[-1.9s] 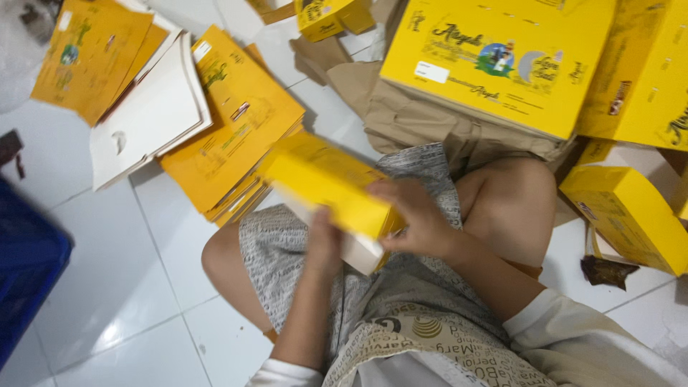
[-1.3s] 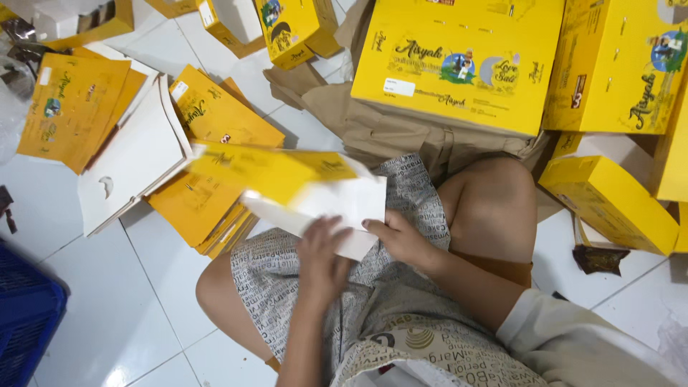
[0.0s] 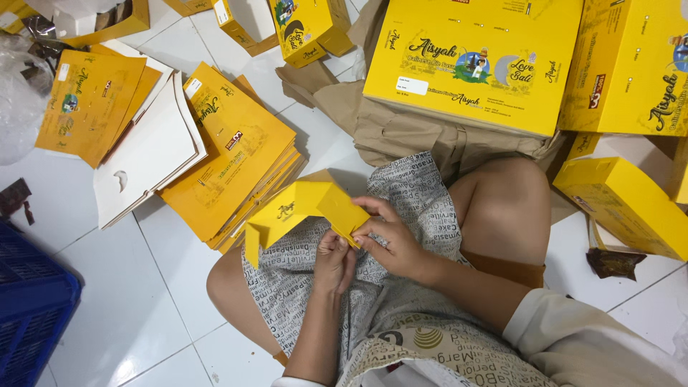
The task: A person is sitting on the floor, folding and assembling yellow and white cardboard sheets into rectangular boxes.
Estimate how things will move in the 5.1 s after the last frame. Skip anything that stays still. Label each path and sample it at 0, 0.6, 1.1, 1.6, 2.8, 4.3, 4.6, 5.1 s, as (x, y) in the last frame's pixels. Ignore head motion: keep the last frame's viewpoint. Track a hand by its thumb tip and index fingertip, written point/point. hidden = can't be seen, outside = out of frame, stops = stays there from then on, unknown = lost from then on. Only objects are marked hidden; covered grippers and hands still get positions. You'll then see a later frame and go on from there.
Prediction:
yellow cardboard box with white interior: (304, 210) (324, 212) (298, 232) (312, 240) (327, 197) (307, 200) (303, 196) (325, 201)
left hand: (345, 237)/(347, 226) (380, 249)/(386, 236) (326, 237)/(314, 235) (370, 246)/(356, 230) (334, 221)/(346, 215) (364, 195)/(353, 184) (370, 193)/(354, 178) (371, 215)/(370, 208)
right hand: (359, 241)/(354, 239) (365, 235)/(362, 193) (363, 247)/(362, 242) (373, 227)/(378, 232) (378, 225)/(375, 224) (359, 184)/(362, 187) (353, 188)/(354, 187) (361, 210)/(370, 169)

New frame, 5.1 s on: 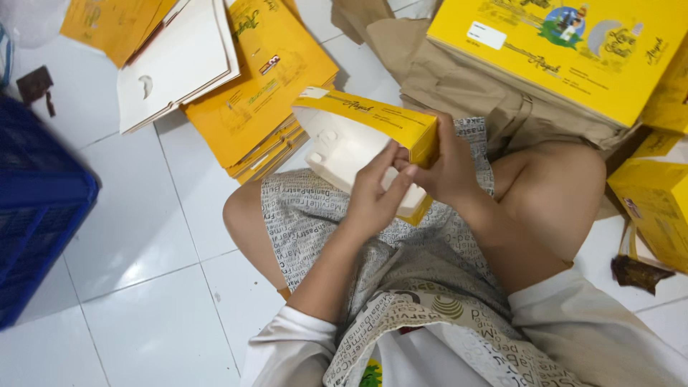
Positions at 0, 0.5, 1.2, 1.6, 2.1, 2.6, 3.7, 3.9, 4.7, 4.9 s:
large stack of flat yellow box sheets: (559, 45) (559, 45) (567, 26) outside outside outside outside stops
left hand: (415, 173)/(414, 166) (287, 194)/(279, 171) (455, 53)/(450, 27) (472, 12)/(439, 14) (474, 7)/outside outside (519, 114)/(508, 56) (519, 107)/(502, 54) (504, 127)/(475, 77) (500, 133)/(486, 71)
right hand: (401, 167)/(420, 124) outside (605, 62)/(678, 36) (611, 52)/outside (627, 56)/(684, 30) outside (545, 300)/(573, 290) (543, 299)/(571, 288) (557, 301)/(579, 285) (573, 302)/(583, 290)

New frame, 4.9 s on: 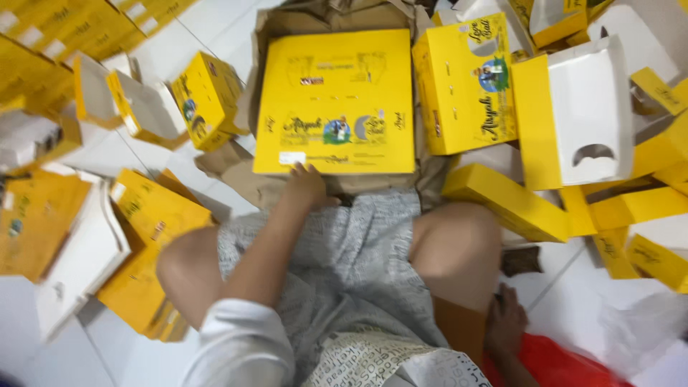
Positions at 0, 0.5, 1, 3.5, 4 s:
thin bunch of white-backed box sheets: hidden (332, 93) (339, 111) (290, 69) (325, 109)
left hand: (341, 206)/(311, 168) (291, 159)/(301, 149) (334, 58)/(325, 40) (305, 81)/(274, 49) (333, 164)/(323, 169)
right hand: (491, 308)/(494, 292) (517, 199)/(515, 201) (350, 63)/(369, 41) (388, 65)/(384, 85) (351, 160)/(368, 171)

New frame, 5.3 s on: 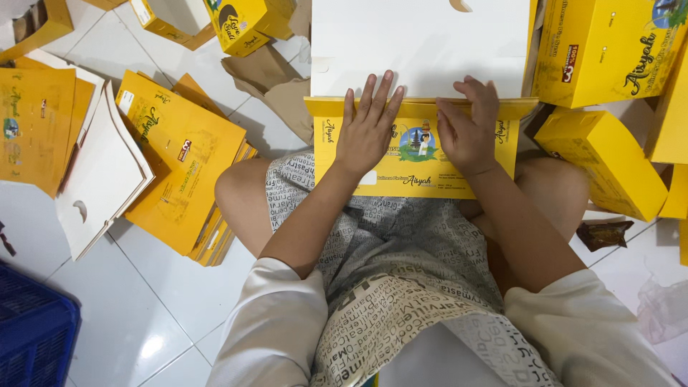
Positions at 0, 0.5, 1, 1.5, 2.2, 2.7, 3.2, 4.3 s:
yellow and white box sheet with moon cutout: (421, 56) (422, 62) (419, 62) (422, 54) (419, 37) (414, 53) (418, 59) (415, 73)
left hand: (391, 123)/(405, 93) (393, 127)/(404, 94) (404, 117)/(405, 96) (426, 88)/(434, 53) (356, 76)/(350, 37) (361, 65)/(354, 30) (411, 44)/(414, 48) (417, 123)/(401, 90)
right hand: (441, 117)/(440, 110) (434, 126)/(439, 114) (425, 134)/(434, 133) (421, 81)/(429, 64) (480, 60)/(491, 32) (491, 59)/(504, 26) (467, 50)/(455, 76) (402, 111)/(412, 77)

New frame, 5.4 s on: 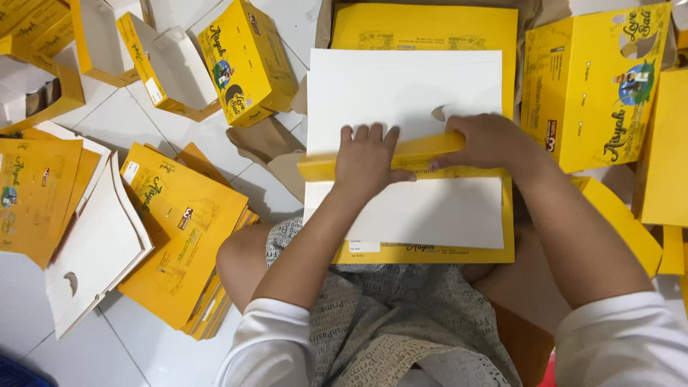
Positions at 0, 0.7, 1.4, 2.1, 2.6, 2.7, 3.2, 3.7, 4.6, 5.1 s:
yellow and white box sheet with moon cutout: (403, 120) (409, 117) (404, 120) (404, 117) (404, 121) (401, 119) (402, 116) (400, 116) (395, 160) (394, 169)
left hand: (411, 179)/(397, 132) (421, 127)/(422, 101) (413, 140)/(413, 113) (350, 139)/(344, 112) (339, 125)/(349, 147) (313, 124)/(322, 146) (368, 124)/(384, 145) (372, 124)/(393, 148) (412, 219)/(403, 182) (406, 214)/(399, 172)
right hand: (429, 170)/(450, 146) (446, 113)/(445, 95) (443, 144)/(439, 110) (489, 141)/(482, 114) (433, 146)/(414, 129) (468, 141)/(443, 127) (438, 132)/(407, 127) (427, 127)/(402, 117) (405, 148)/(434, 133) (406, 180)/(420, 161)

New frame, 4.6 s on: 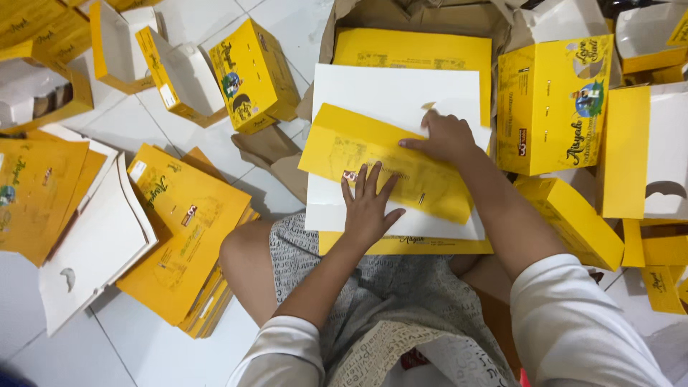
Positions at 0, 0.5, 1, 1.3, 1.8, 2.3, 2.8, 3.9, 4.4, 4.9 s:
yellow and white box sheet with moon cutout: (389, 161) (389, 167) (424, 155) (501, 187) (331, 202) (368, 130) (406, 116) (403, 140) (401, 147) (414, 152)
left hand: (405, 214)/(396, 180) (400, 208)/(394, 167) (383, 185)/(369, 188) (342, 142)/(347, 157) (312, 139)/(340, 160) (281, 110)/(290, 109) (406, 194)/(407, 181) (387, 157)/(384, 133) (364, 165)/(360, 150) (370, 236)/(372, 208)
right hand: (398, 150)/(423, 139) (400, 175)/(411, 160) (575, 178)/(592, 158) (540, 162)/(542, 140) (467, 167)/(499, 107) (520, 136)/(505, 122) (421, 186)/(418, 191) (435, 147)/(437, 122) (448, 156)/(449, 146) (460, 226)/(453, 222)

